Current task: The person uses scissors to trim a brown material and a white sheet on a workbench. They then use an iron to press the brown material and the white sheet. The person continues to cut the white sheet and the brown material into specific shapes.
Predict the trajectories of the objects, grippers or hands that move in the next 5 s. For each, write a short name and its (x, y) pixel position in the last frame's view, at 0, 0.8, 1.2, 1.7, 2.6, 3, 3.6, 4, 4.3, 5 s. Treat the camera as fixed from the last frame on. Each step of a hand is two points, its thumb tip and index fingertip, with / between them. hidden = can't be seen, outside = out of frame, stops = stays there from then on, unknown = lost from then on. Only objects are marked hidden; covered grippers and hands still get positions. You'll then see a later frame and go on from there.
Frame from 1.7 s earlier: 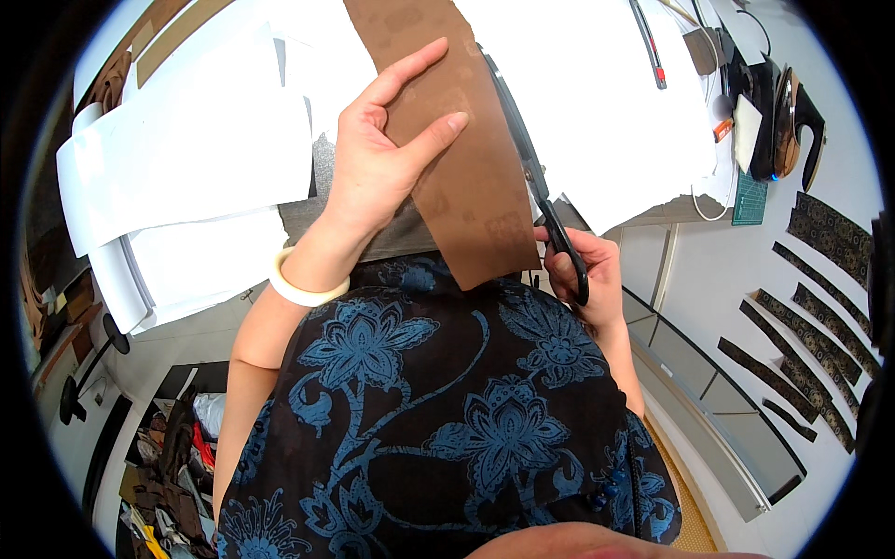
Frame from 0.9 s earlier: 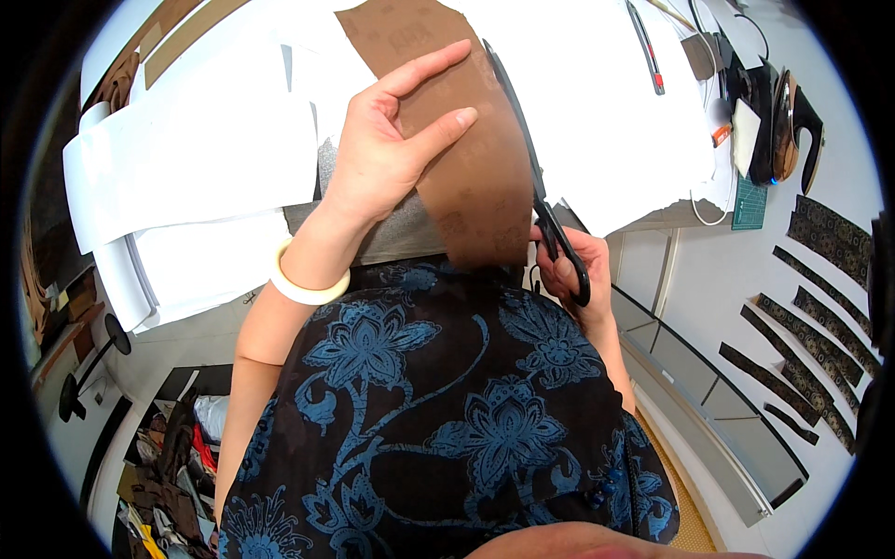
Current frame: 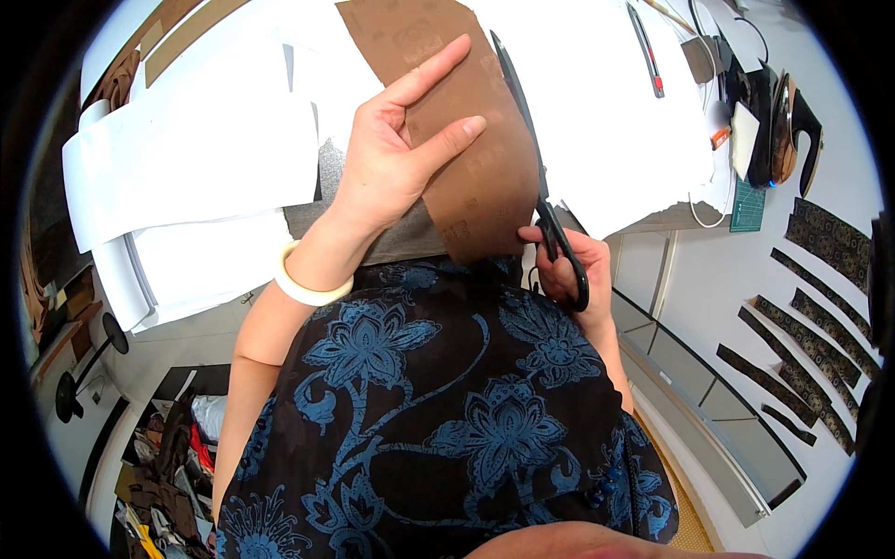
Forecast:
black scissors: (543, 200) (546, 199) (545, 200) (536, 185) (543, 181) (550, 183) (554, 182) (554, 183) (553, 180) (552, 169)
brown fabric piece with white backing: (461, 126) (467, 123) (464, 121) (458, 128) (458, 107) (459, 105) (457, 99) (463, 102) (467, 105) (476, 110)
left hand: (481, 126)/(470, 45) (488, 133)/(477, 49) (482, 133)/(472, 50) (466, 103)/(454, 39) (475, 97)/(471, 29) (473, 103)/(479, 31) (474, 114)/(487, 41) unknown
right hand: (557, 264)/(526, 229) (559, 267)/(528, 227) (554, 265)/(529, 228) (542, 258)/(527, 227) (546, 260)/(529, 220) (554, 261)/(535, 220) (558, 262)/(538, 219) (559, 261)/(536, 218) (553, 256)/(536, 216) (550, 244)/(535, 209)

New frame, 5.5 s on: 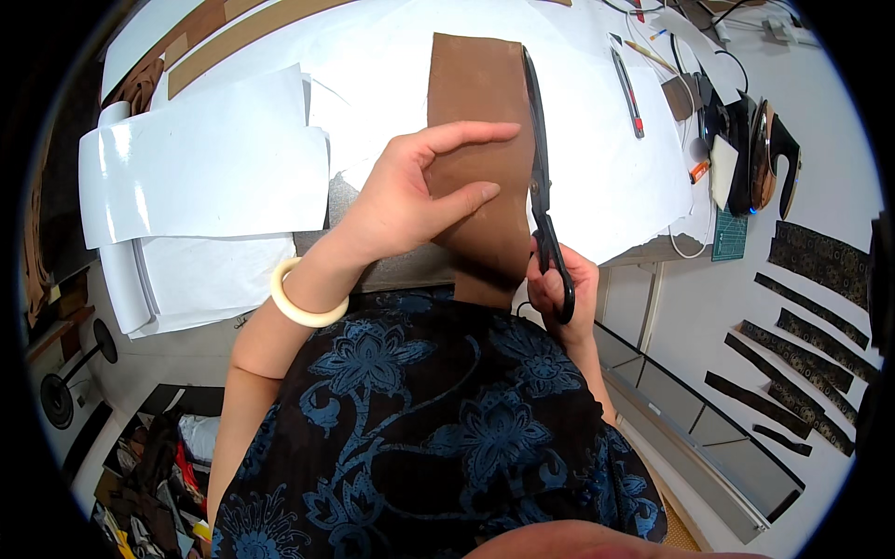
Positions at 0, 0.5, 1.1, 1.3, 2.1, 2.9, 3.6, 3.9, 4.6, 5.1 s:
black scissors: (541, 198) (540, 194) (609, 146) (604, 142) (579, 130) (526, 192) (523, 187) stops
brown fabric piece with white backing: (482, 165) (487, 171) (470, 175) (456, 169) (435, 156) (401, 158) (394, 158) stops
left hand: (492, 190)/(515, 131) (491, 197)/(517, 141) (418, 145)/(415, 146) (424, 138)/(418, 136) (462, 104)/(465, 77) (414, 64)/(438, 44) (416, 78)/(430, 52) (418, 77)/(428, 51) (418, 77)/(429, 44) (422, 75)/(434, 41)
right hand: (538, 269)/(523, 238) (545, 262)/(520, 236) (571, 215)/(572, 194) (564, 209)/(563, 193) (553, 210)/(551, 171) (552, 284)/(515, 224) (535, 278)/(519, 226) stops

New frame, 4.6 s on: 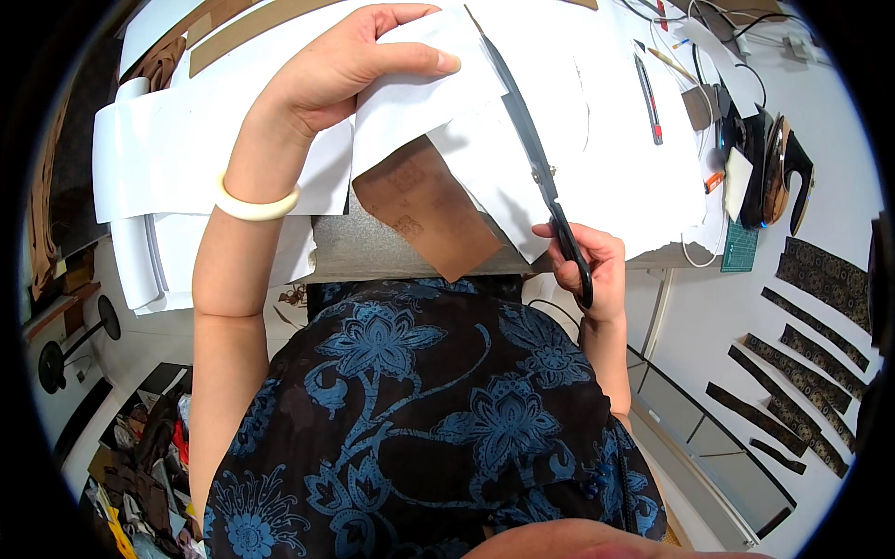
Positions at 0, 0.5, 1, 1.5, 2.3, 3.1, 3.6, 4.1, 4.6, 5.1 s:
black scissors: (545, 183) (547, 182) (551, 177) (594, 154) (780, 404) (762, 486) (783, 443) (783, 399) (798, 357) (782, 332)
brown fabric piece with white backing: (417, 144) (419, 142) (435, 160) (459, 182) (697, 353) (726, 409) (763, 399) (729, 343) (723, 314) (707, 301)
large white sheet: (475, 151) (475, 151) (475, 151) (475, 151) (515, 125) (636, 372) (690, 288) (589, 174) (610, 187) (614, 188)
left hand: (449, 68)/(460, 38) (454, 66)/(465, 34) (487, 95)/(503, 65) (522, 145)/(512, 126) (511, 71)/(489, 18) (595, 304)/(616, 317) (619, 222)/(619, 213) (512, 120)/(503, 98) (548, 123)/(537, 76) (548, 139)/(540, 71)
right hand: (553, 273)/(540, 226) (549, 272)/(541, 227) (552, 269)/(541, 220) (544, 246)/(559, 198) (731, 409)/(751, 385) (752, 462)/(758, 463) (761, 415)/(764, 418) (761, 376)/(766, 382) (756, 342)/(763, 349) (736, 325)/(746, 332)

